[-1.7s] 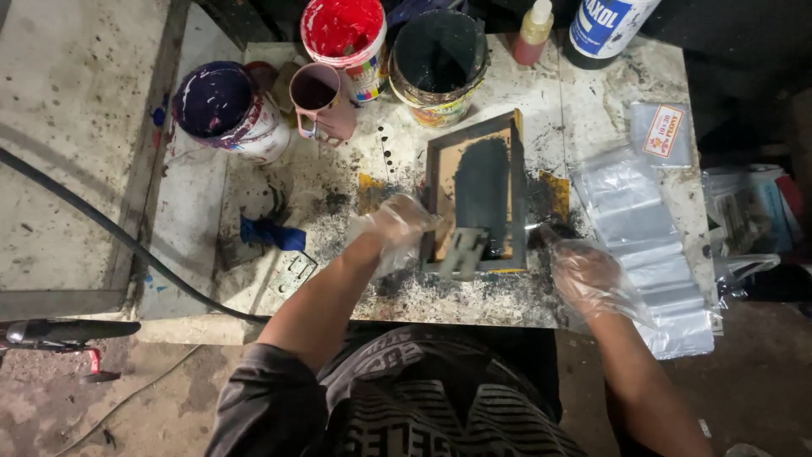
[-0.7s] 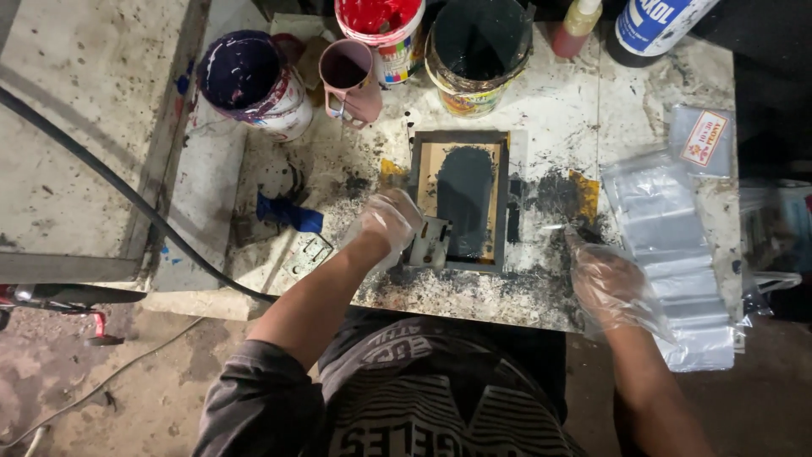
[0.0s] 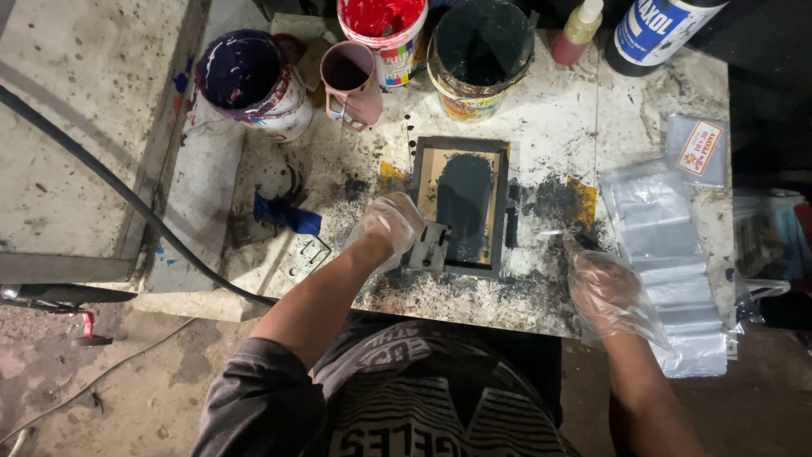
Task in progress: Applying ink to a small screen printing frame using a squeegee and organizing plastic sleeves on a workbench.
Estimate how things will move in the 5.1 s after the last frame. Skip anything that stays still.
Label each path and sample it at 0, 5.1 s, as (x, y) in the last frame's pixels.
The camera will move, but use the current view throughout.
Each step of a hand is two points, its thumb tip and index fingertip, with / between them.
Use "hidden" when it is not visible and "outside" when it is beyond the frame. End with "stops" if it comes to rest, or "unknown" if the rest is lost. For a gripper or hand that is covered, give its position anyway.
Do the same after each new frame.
small wooden screen printing frame: (458, 207) (438, 206)
right hand: (632, 252)/(590, 268) (430, 262)/(419, 245)

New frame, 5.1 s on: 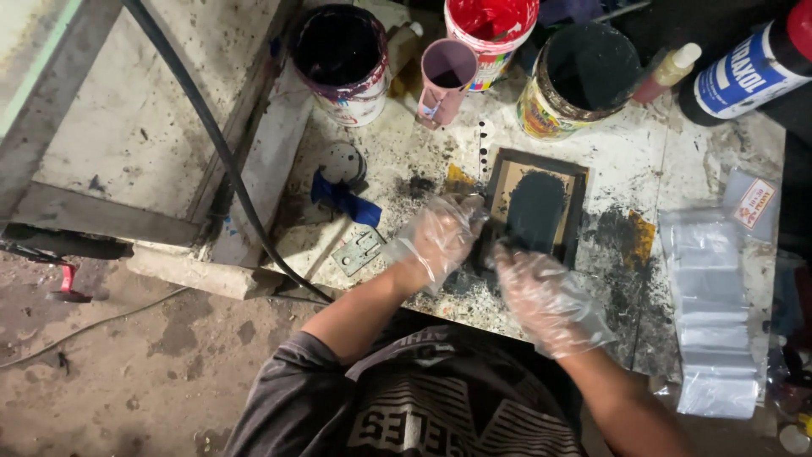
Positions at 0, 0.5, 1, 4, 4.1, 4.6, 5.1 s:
gray metal plate squeegee: (502, 255) (554, 194) (548, 186) (538, 200) (537, 207) (531, 258) (546, 178)
left hand: (440, 200)/(462, 199) (457, 192)/(472, 181) (439, 178)/(475, 183) (440, 184)/(462, 214) (433, 196)/(456, 213) (434, 249)/(445, 231) (432, 231)/(441, 227)
right hand: (505, 268)/(494, 250) (577, 173)/(563, 180) (540, 183)/(551, 196) (646, 266)/(578, 196) (644, 277)/(579, 206) (592, 274)/(553, 245) (640, 249)/(579, 178)

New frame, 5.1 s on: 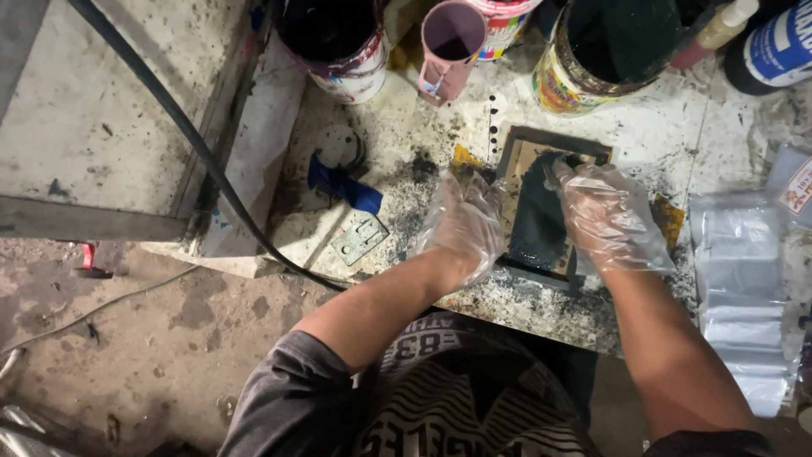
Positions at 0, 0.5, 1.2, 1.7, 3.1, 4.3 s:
gray metal plate squeegee: (561, 174) (555, 232) (573, 206) (551, 184) (542, 299) (565, 320)
left hand: (435, 222)/(445, 219) (441, 171)/(466, 212) (452, 172)/(488, 197) (426, 225)/(445, 205) (470, 204)/(466, 213) (468, 219)/(461, 216)
right hand: (667, 260)/(600, 175) (666, 331)/(599, 241) (686, 302)/(621, 205) (609, 227)/(586, 189) (588, 288)/(561, 287) (613, 322)/(581, 291)

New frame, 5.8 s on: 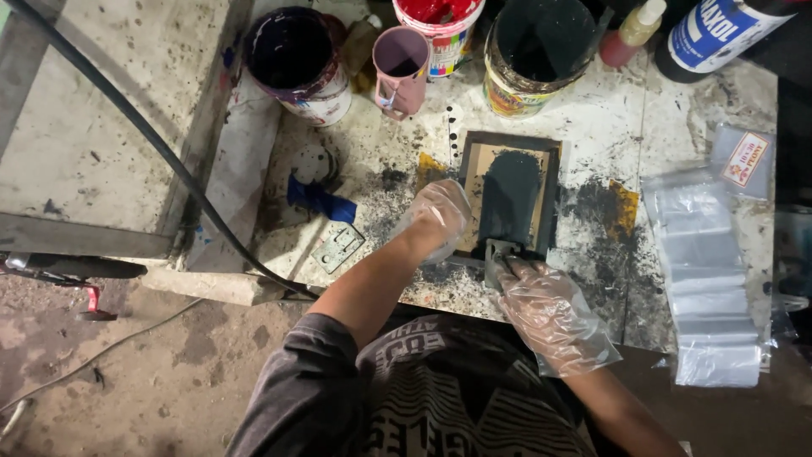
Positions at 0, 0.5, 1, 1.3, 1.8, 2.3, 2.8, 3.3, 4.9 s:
small wooden screen printing frame: (507, 201) (506, 199) (507, 201) (508, 202) (508, 195) (467, 189) (446, 189) (444, 192) (452, 196)
gray metal plate squeegee: (501, 263) (497, 258) (529, 248) stops
left hand: (434, 205)/(426, 206) (434, 200)/(424, 203) (437, 191)/(421, 197) (446, 184)/(421, 192) (452, 171)/(422, 180) (391, 174)/(389, 173) (371, 187)/(364, 169) (368, 186)/(363, 174) (403, 190)/(370, 187)
right hand: (509, 299)/(509, 277) (497, 294)/(520, 250) (690, 348)/(612, 252) (687, 347)/(629, 259) (664, 327)/(627, 257) (676, 327)/(634, 264) (675, 323)/(627, 263) (669, 331)/(622, 264) (658, 336)/(598, 251)

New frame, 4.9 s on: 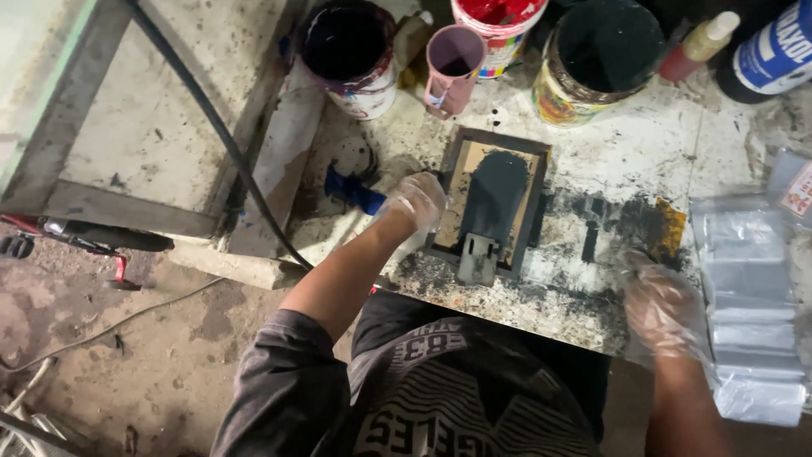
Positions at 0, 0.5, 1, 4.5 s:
gray metal plate squeegee: (478, 259) (478, 259) (452, 248) (463, 201)
left hand: (441, 192)/(408, 185) (435, 187)/(436, 158) (379, 222)/(390, 202) (390, 244)/(412, 220)
right hand: (708, 367)/(648, 273) (562, 267)/(587, 252) (525, 293)/(482, 249) (506, 185)/(480, 172)

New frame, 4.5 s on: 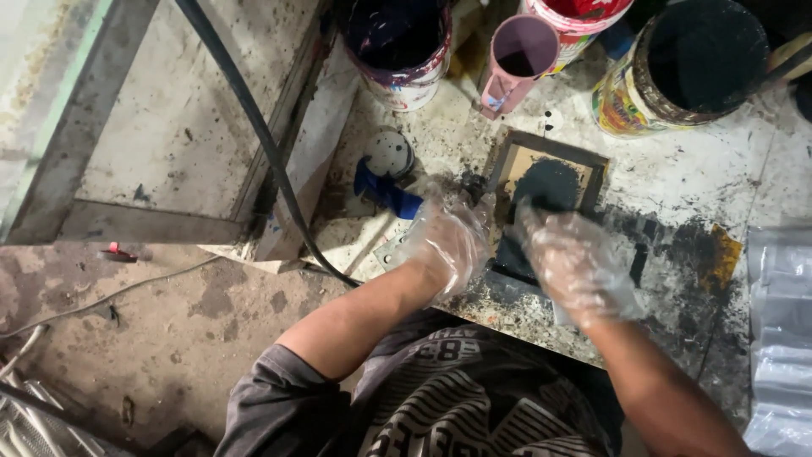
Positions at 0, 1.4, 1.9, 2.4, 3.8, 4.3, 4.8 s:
gray metal plate squeegee: (523, 222) (523, 256) (539, 223) (531, 221) (523, 262) (513, 283) (522, 287)
left hand: (433, 259)/(457, 234) (448, 275)/(468, 240) (442, 264)/(463, 231) (430, 268)/(456, 237) (436, 262)/(452, 242) (428, 197)/(468, 196) (469, 219)/(468, 230)
right hand: (573, 208)/(547, 193) (605, 322)/(559, 252) (604, 284)/(580, 223) (605, 287)/(567, 221) (619, 339)/(558, 265) (540, 296)/(528, 269) (553, 287)/(535, 272)

